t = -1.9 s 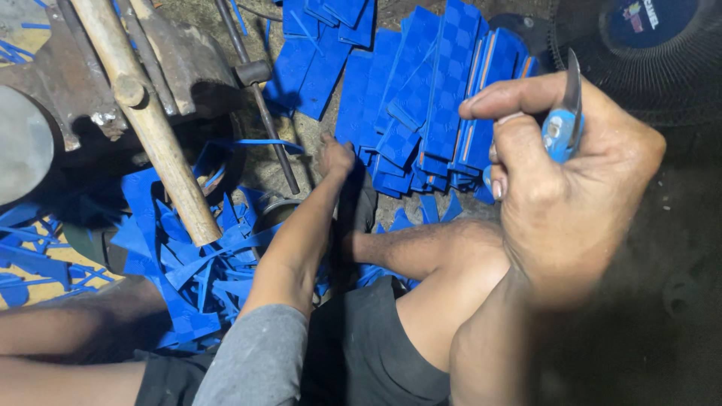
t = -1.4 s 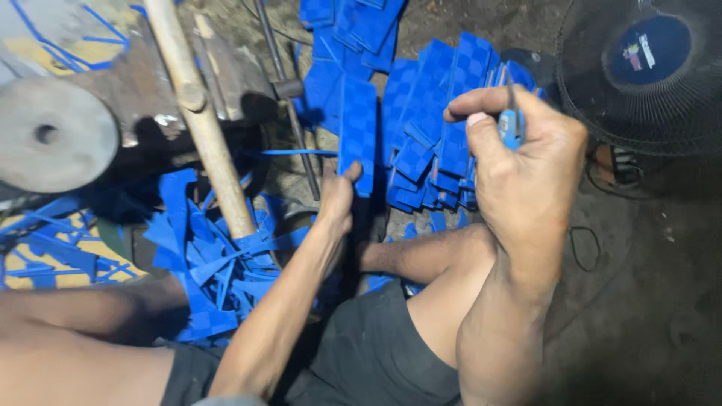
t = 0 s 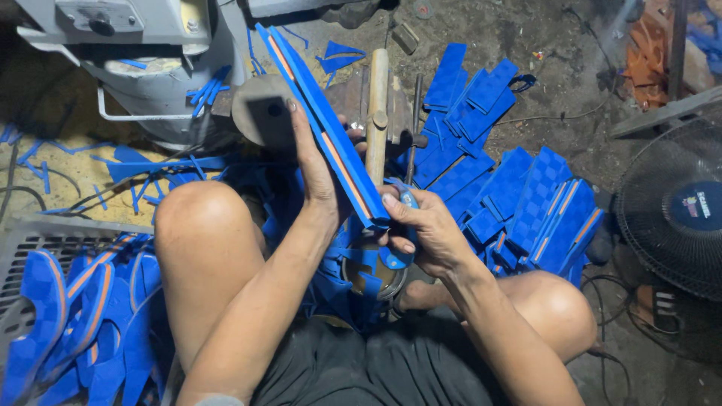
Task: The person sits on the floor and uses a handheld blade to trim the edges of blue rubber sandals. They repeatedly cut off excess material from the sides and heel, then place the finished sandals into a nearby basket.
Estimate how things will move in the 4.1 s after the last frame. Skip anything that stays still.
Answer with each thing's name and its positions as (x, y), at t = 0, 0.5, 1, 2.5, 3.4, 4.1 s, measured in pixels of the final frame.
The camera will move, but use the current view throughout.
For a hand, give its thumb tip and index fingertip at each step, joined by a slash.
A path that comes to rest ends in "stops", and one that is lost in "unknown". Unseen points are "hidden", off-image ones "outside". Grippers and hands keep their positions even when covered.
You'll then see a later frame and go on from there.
small knife with blue handle: (405, 209) (406, 222) (410, 201) (431, 190) (455, 177) (460, 179)
blue rubber sandal sole with orange stripe: (322, 130) (341, 141) (341, 141) (358, 133) (383, 153) (382, 171)
left hand: (291, 108)/(342, 122) (316, 124)/(348, 133) (309, 122)/(347, 133) (329, 127)/(355, 129) (353, 154)/(377, 158) (365, 143)/(384, 162)
right hand: (389, 194)/(370, 194) (401, 216)/(394, 179) (388, 198)/(379, 174) (374, 233)/(383, 205) (398, 180)/(403, 179) (409, 185)/(412, 188)

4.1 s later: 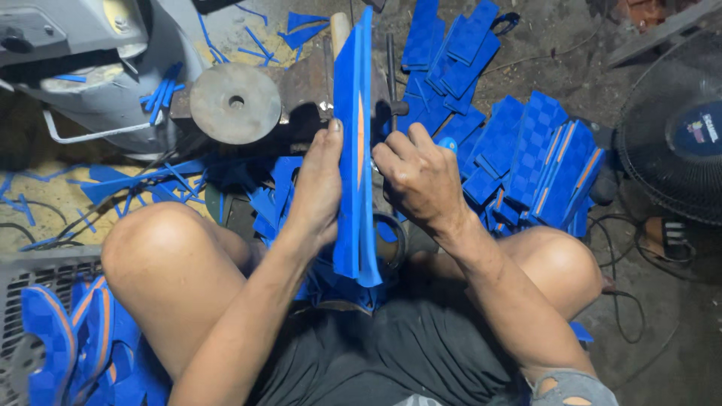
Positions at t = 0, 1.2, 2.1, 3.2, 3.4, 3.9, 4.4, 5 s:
small knife with blue handle: (440, 148) hidden (425, 115) (374, 200) (370, 203) (410, 168) (418, 163) (411, 162)
blue rubber sandal sole with orange stripe: (355, 152) (372, 180) (329, 178) (295, 116) (304, 127) (307, 129) (313, 136) (310, 138)
left hand: (333, 125)/(357, 142) (348, 161)/(370, 176) (311, 152)/(351, 176) (245, 102)/(296, 98) (256, 109)/(304, 104) (263, 112)/(311, 113) (270, 115)/(300, 113) (268, 122)/(295, 114)
right hand: (387, 162)/(390, 166) (398, 150)/(402, 134) (402, 127)/(385, 116) (361, 191)/(357, 165) (361, 189)/(355, 157) (364, 180)/(354, 159) (369, 174)/(364, 165) (365, 184)/(362, 179)

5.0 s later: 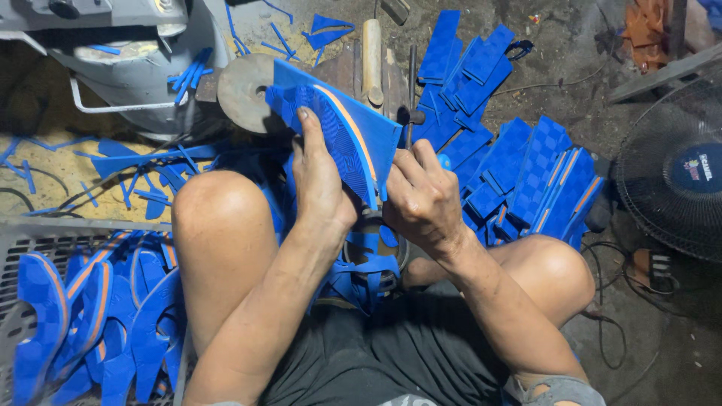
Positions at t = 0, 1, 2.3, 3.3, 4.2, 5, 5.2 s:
small knife with blue handle: (438, 165) (444, 158) (459, 148) hidden hidden hidden hidden
blue rubber sandal sole with orange stripe: (336, 133) (346, 135) (376, 154) (384, 172) (391, 196) (391, 184) (392, 184)
left hand: (300, 113)/(323, 109) (320, 116)/(345, 118) (357, 129)/(371, 152) (364, 157)/(373, 168) (373, 159)/(383, 172) (403, 183)/(398, 173) (409, 190)/(397, 180)
right hand: (389, 182)/(388, 176) (371, 191)/(387, 172) (393, 175)/(404, 160) (399, 159)/(403, 145) (414, 128)/(420, 126) (401, 178)/(420, 171) (411, 186)/(425, 176)

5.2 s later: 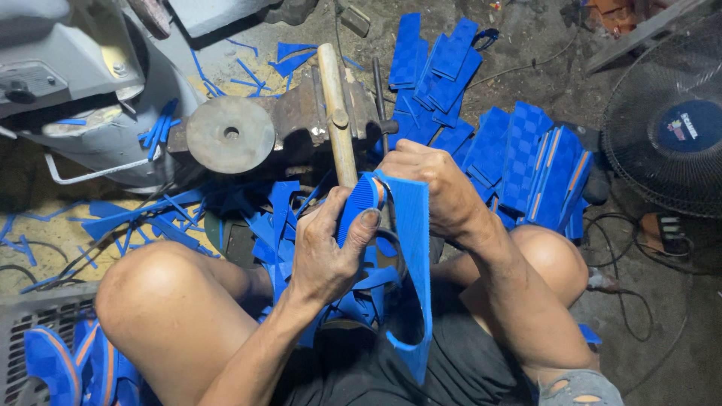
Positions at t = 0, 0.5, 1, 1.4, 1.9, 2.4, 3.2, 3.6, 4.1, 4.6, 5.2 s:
small knife with blue handle: hidden hidden (401, 175) (430, 146) (355, 232) (351, 242) (415, 159) (403, 191) (410, 158) (375, 149) (373, 155)
blue rubber sandal sole with orange stripe: (361, 209) (367, 216) (331, 258) (297, 209) (265, 154) (274, 155) (341, 187) (305, 144) (350, 184) (349, 191) (351, 192)
left hand: (376, 212)/(367, 202) (378, 223)/(374, 215) (327, 182)/(337, 193) (285, 176)/(327, 164) (238, 149)/(267, 149) (254, 154)/(279, 163) (318, 176)/(342, 168) (297, 159)/(301, 141) (351, 188)/(347, 191) (357, 213)/(345, 192) (357, 217)/(339, 193)
right hand: (382, 206)/(393, 194) (382, 210)/(395, 197) (369, 186)/(364, 158) (411, 147)/(402, 140) (355, 244)/(337, 218) (353, 245)/(347, 229) (397, 151)/(390, 145) (386, 192)/(399, 181) (400, 162)/(410, 158) (375, 150)/(377, 148) (374, 157)/(375, 154)

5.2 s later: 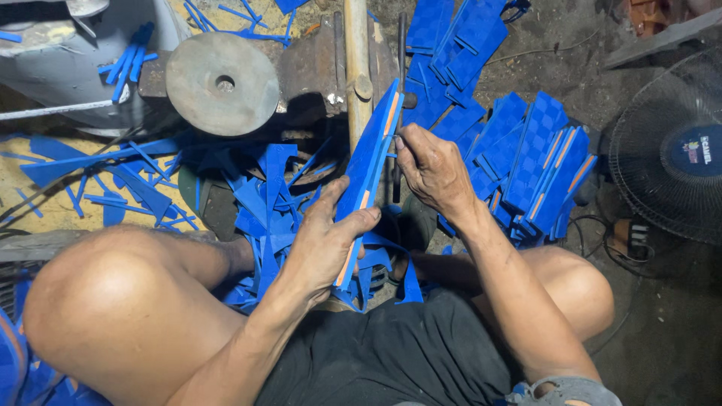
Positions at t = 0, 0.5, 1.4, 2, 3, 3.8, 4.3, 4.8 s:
small knife with blue handle: (397, 140) (395, 141) (393, 193) (393, 214) (430, 254) (449, 271) (496, 181) (504, 126)
blue rubber sandal sole with orange stripe: (368, 180) (368, 182) (370, 180) (368, 180) (407, 147) (434, 161) (371, 127) (364, 133)
left hand: (375, 214)/(351, 177) (373, 212)/(356, 178) (375, 213)/(356, 176) (371, 216)/(352, 178) (370, 227)/(368, 171) (373, 228)/(382, 164) (348, 191)/(354, 140) (349, 191)/(339, 142)
right hand: (398, 142)/(400, 139) (397, 139)/(401, 142) (393, 141)/(397, 145) (381, 155)/(367, 149) (391, 196)/(390, 213) (407, 215)/(414, 236) (455, 182)/(457, 162) (475, 128)/(482, 124)

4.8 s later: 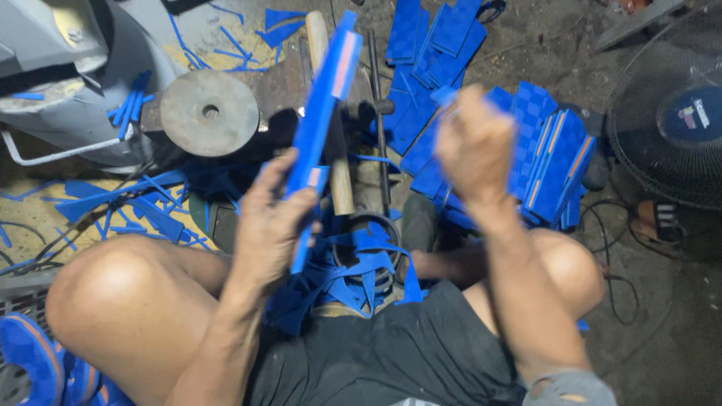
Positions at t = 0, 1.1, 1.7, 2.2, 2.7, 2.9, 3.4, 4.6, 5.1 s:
small knife with blue handle: (453, 113) (396, 227) (368, 156) (362, 158) (362, 160) hidden hidden (392, 259) (407, 269)
blue rubber sandal sole with orange stripe: (323, 135) (299, 132) (338, 186) (342, 187) (347, 187) (347, 187) (347, 174) (371, 156) (391, 150)
left hand: (313, 188)/(305, 147) (273, 156)/(278, 128) (316, 192)/(326, 194) (317, 193)/(333, 193) (317, 195)/(328, 189) (317, 196)/(331, 188) (317, 186)/(335, 183) (320, 175)/(339, 165) (328, 178)/(343, 163)
right hand: (429, 118)/(433, 114) (382, 237)/(391, 211) (370, 159)/(372, 154) (363, 164)/(365, 161) (361, 167)/(364, 167) (359, 167)/(362, 171) (362, 161)/(353, 158) (357, 203)/(352, 221) (361, 224)/(369, 243)

